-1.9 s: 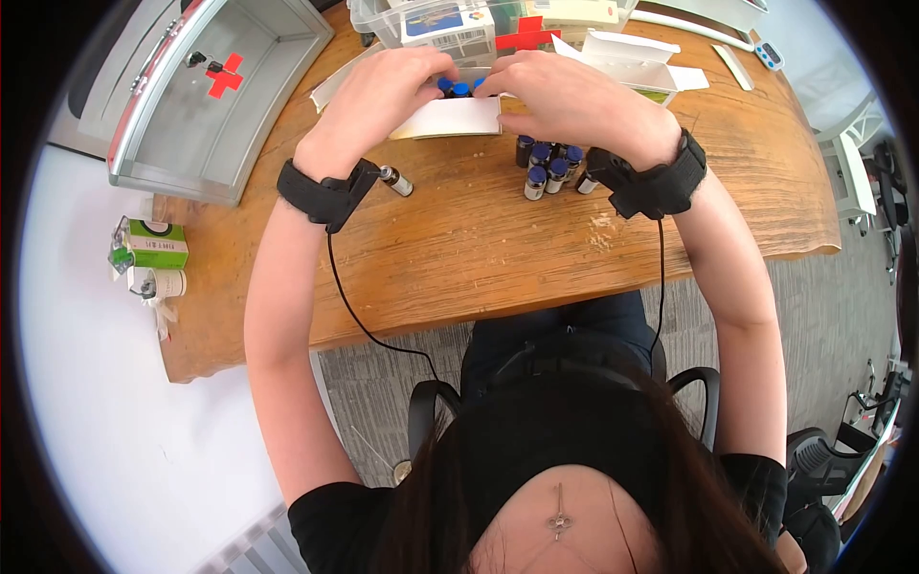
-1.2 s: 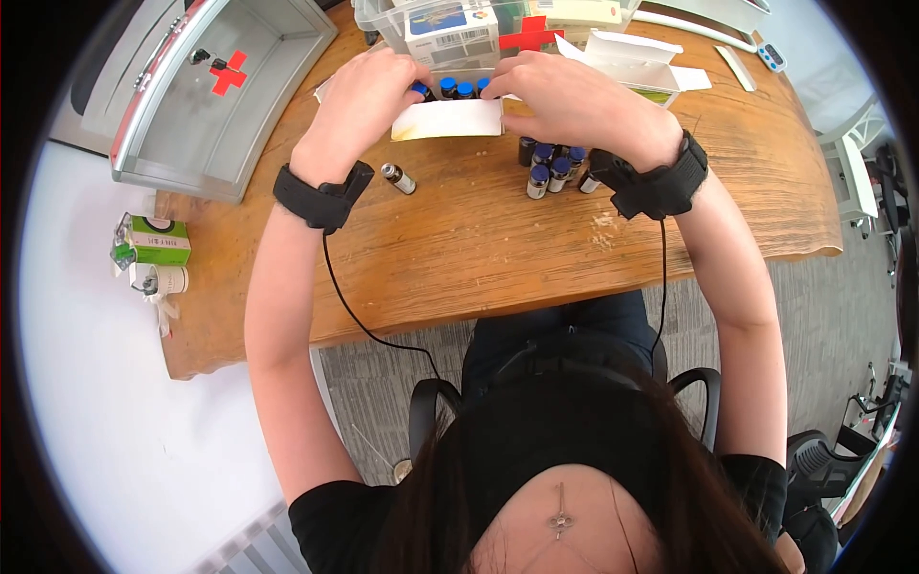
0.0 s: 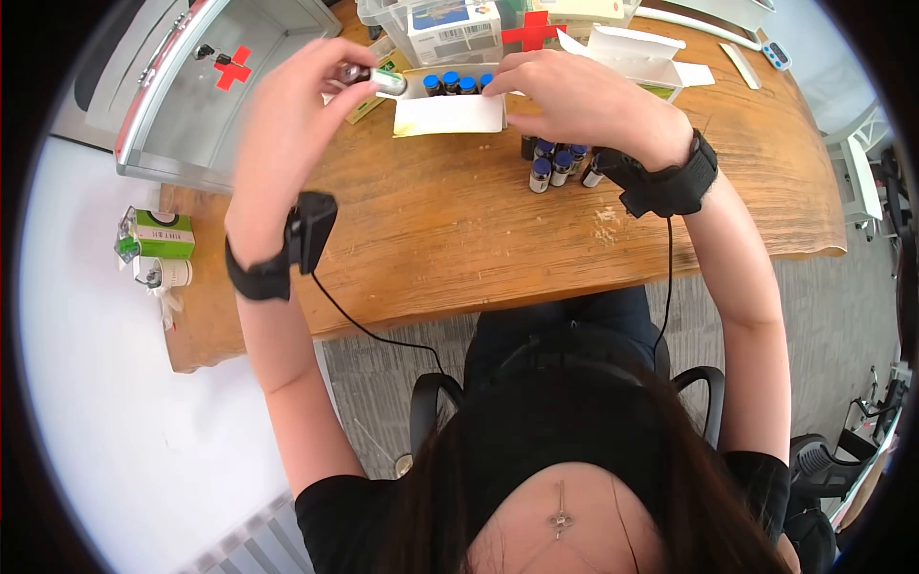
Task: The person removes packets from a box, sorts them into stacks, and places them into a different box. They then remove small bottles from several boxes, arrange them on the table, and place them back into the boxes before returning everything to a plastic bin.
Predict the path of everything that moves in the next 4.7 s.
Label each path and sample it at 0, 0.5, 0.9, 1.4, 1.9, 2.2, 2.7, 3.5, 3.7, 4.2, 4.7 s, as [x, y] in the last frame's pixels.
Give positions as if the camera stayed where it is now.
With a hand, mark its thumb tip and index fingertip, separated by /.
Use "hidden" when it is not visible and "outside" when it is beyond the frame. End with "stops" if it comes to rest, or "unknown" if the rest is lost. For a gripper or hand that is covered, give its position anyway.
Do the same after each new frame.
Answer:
brown vial with silver cap: [376, 79] [412, 86] hidden hidden hidden hidden [418, 92] stops
left hand: [375, 86]/[371, 67] [415, 89]/[408, 62] [433, 91]/[439, 56] [480, 100]/[505, 71] [484, 99]/[501, 77] [483, 95]/[499, 74] [465, 65]/[476, 44] [443, 90]/[456, 83] [442, 92]/[459, 86] [437, 87]/[464, 69] [434, 84]/[448, 64]
right hand: [518, 107]/[495, 90] [524, 107]/[509, 94] [553, 101]/[538, 77] [597, 119]/[585, 94] [640, 138]/[630, 113] [640, 164]/[634, 141] [595, 168]/[592, 140] [592, 159]/[589, 138] stops

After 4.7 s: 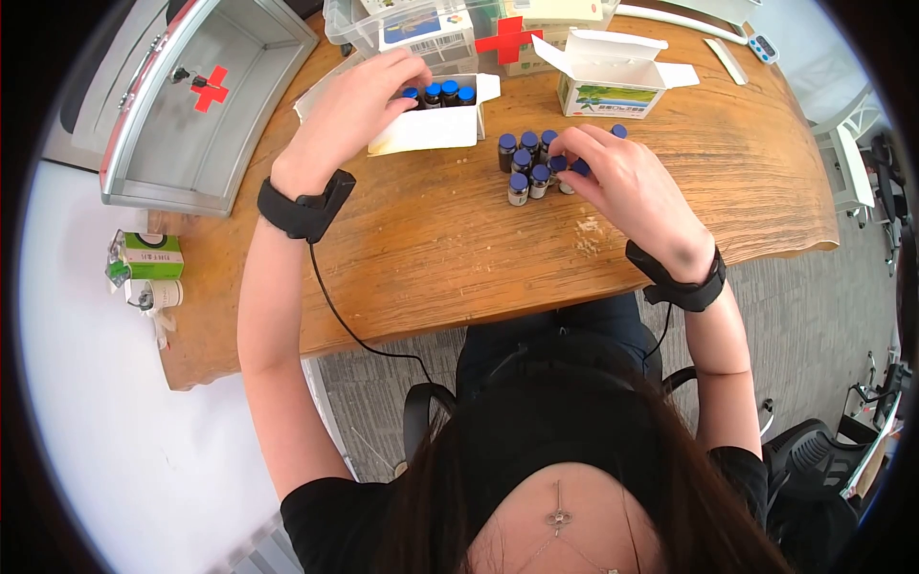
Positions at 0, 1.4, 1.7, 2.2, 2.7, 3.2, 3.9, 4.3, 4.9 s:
pair of vials with dark blue caps: [567, 169] [448, 89] [455, 94] [454, 98] stops
brown vial with dark blue cap: [606, 165] [606, 165] [606, 165] [606, 165] [606, 165] [606, 165] hidden hidden [344, 87]
brown vial with dark blue cap: [632, 168] [632, 168] [632, 168] [632, 168] [632, 168] [632, 168] [640, 161] [643, 157] [491, 52]
left hand: [407, 100]/[420, 78] [405, 102]/[407, 87] [411, 101]/[417, 83] [420, 106]/[423, 96] [422, 98]/[433, 86] [426, 105]/[458, 85] [615, 158]/[624, 145] [616, 165]/[624, 155] [361, 95]/[333, 70]
right hand: [568, 174]/[567, 154] [454, 81]/[447, 60] [452, 101]/[438, 80] [471, 96]/[447, 85] [601, 98]/[585, 81] [644, 158]/[642, 135] [634, 172]/[640, 145] [637, 170]/[640, 144] [499, 62]/[495, 22]

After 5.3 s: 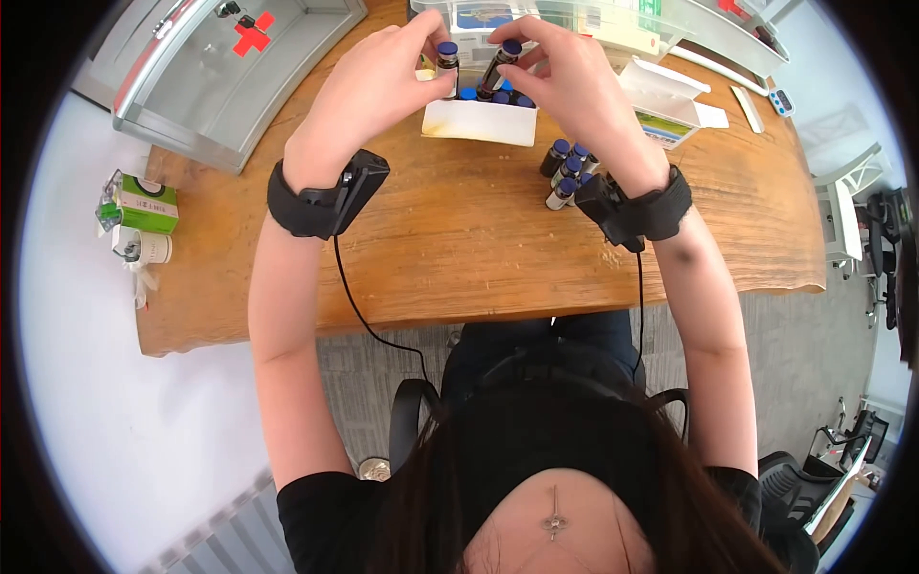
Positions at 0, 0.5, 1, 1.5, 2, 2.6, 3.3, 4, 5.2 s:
brown vial with dark blue cap: [448, 69] [448, 68] [445, 66] [440, 69] [444, 74] [454, 85] [466, 90] [463, 94] hidden
brown vial with dark blue cap: [500, 67] [490, 89] hidden hidden hidden [486, 96] stops
left hand: [455, 73]/[437, 43] [458, 70]/[442, 45] [454, 71]/[435, 51] [447, 76]/[426, 54] [449, 81]/[439, 58] [451, 92]/[464, 75] [466, 93]/[461, 80] [467, 83]/[451, 73] [454, 89]/[443, 73]
right hand: [503, 67]/[495, 39] [498, 90]/[482, 82] [505, 96]/[479, 87] [508, 104]/[476, 90] [500, 102]/[476, 88] [515, 96]/[489, 79] [516, 96]/[494, 85] [571, 79]/[548, 66] [615, 62]/[608, 51]

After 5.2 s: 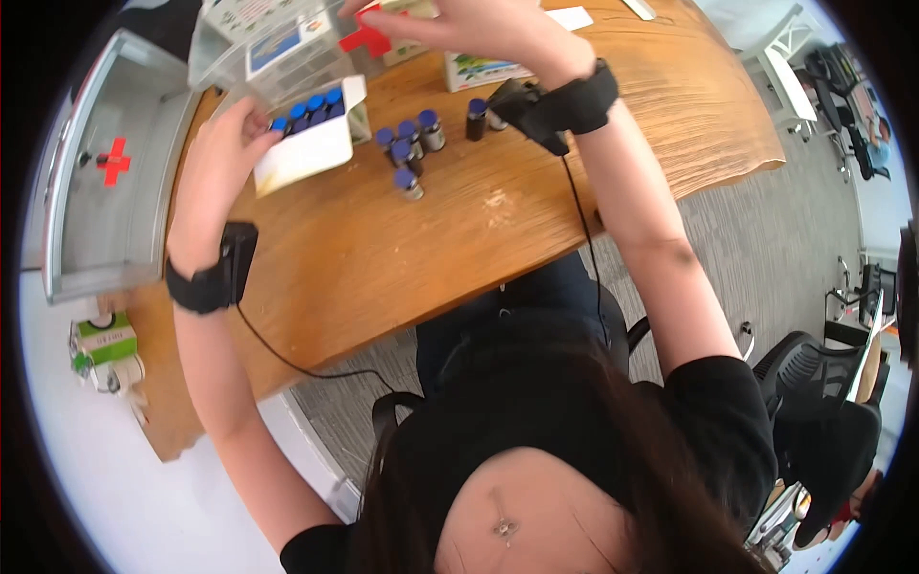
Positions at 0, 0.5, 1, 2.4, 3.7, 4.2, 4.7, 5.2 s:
brown vial with dark blue cap: hidden [609, 184] hidden [600, 172] [333, 203] [362, 160] [372, 142] [373, 144]
brown vial with dark blue cap: [497, 118] [497, 118] [497, 118] [589, 141] [479, 86] [466, 80] [447, 81] [449, 82]
right hand: [378, 26]/[373, 17] outside/[385, 5] unknown

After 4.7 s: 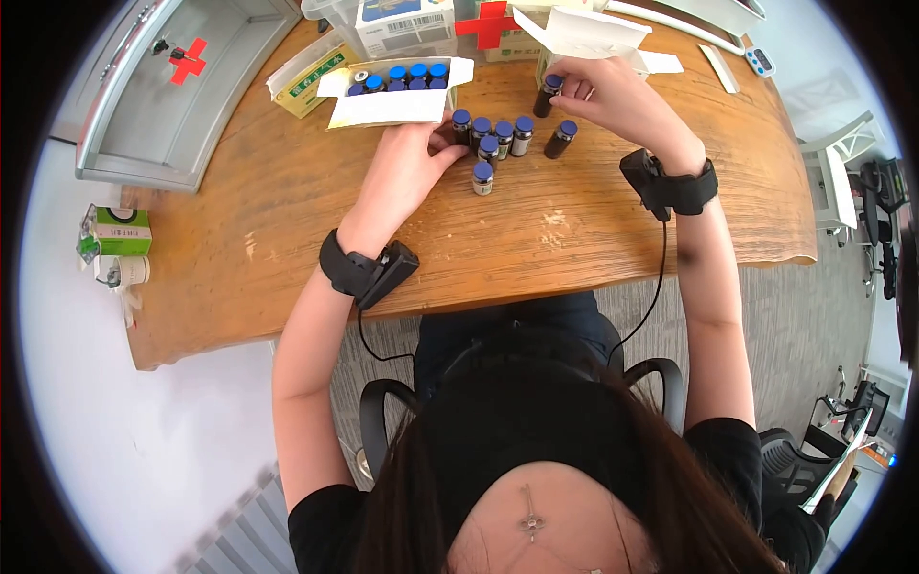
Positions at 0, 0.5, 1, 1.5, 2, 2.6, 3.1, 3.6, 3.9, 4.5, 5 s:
brown vial with dark blue cap: [461, 126] [461, 129] [484, 105] hidden hidden hidden hidden hidden hidden hidden hidden
cluster of vials with dark blue caps: [492, 148] [492, 148] [509, 136] [535, 118] [528, 96] [524, 94] [503, 73] stops
left hand: [456, 146]/[453, 121] [475, 201]/[445, 119] [508, 183]/[472, 126] [522, 152]/[501, 104] [524, 131]/[496, 86] [521, 141]/[486, 81] [361, 105]/[363, 79] [364, 85]/[373, 57] [374, 86]/[377, 60] [384, 103]/[391, 74] [377, 96]/[388, 69]
right hand: [557, 95]/[553, 77] [557, 163]/[553, 92] [535, 161]/[529, 109] [528, 154]/[522, 100] [523, 129]/[525, 70] [534, 128]/[540, 72] [537, 100]/[538, 76] [430, 107]/[417, 84] [436, 107]/[416, 85] [434, 116]/[419, 93] [444, 172]/[432, 134]

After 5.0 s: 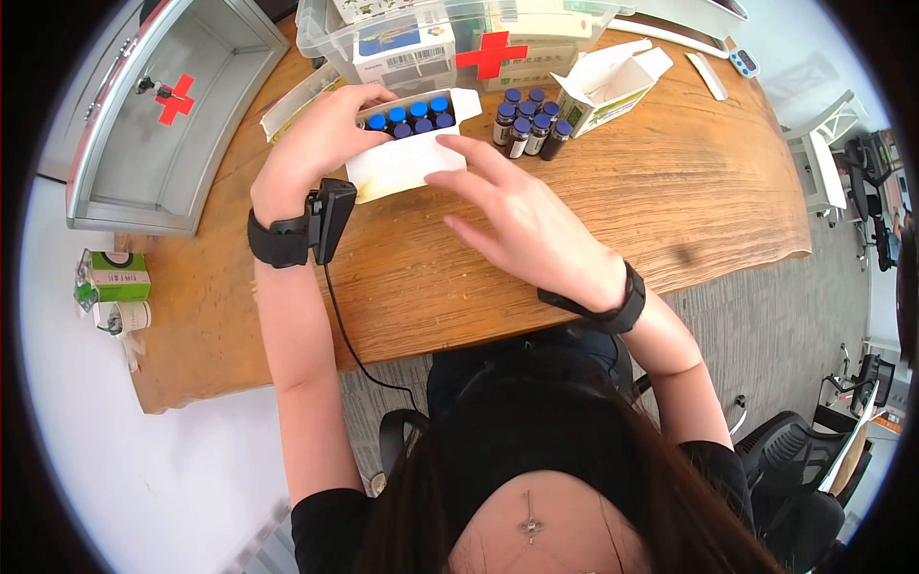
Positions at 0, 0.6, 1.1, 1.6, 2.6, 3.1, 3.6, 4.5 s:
white and green medicine carton: [406, 145] [395, 142] [398, 139] [396, 140] [398, 133] [399, 134] [406, 133] [408, 124]
white and green medicine carton: [609, 88] [609, 88] [609, 88] [609, 88] [609, 88] [609, 88] [609, 88] [627, 124]
left hand: [380, 135]/[388, 105] [314, 121]/[315, 90] [335, 152]/[341, 128] [355, 150]/[356, 120] [342, 119]/[357, 103] [344, 118]/[359, 105] [386, 142]/[390, 105] [414, 117]/[414, 79]
right hand: [460, 216]/[446, 179] [474, 147]/[448, 110] [467, 126]/[469, 65] [460, 139]/[435, 107] [445, 85]/[443, 74] [445, 89]/[443, 83] [444, 101]/[439, 79] [639, 138]/[635, 122]

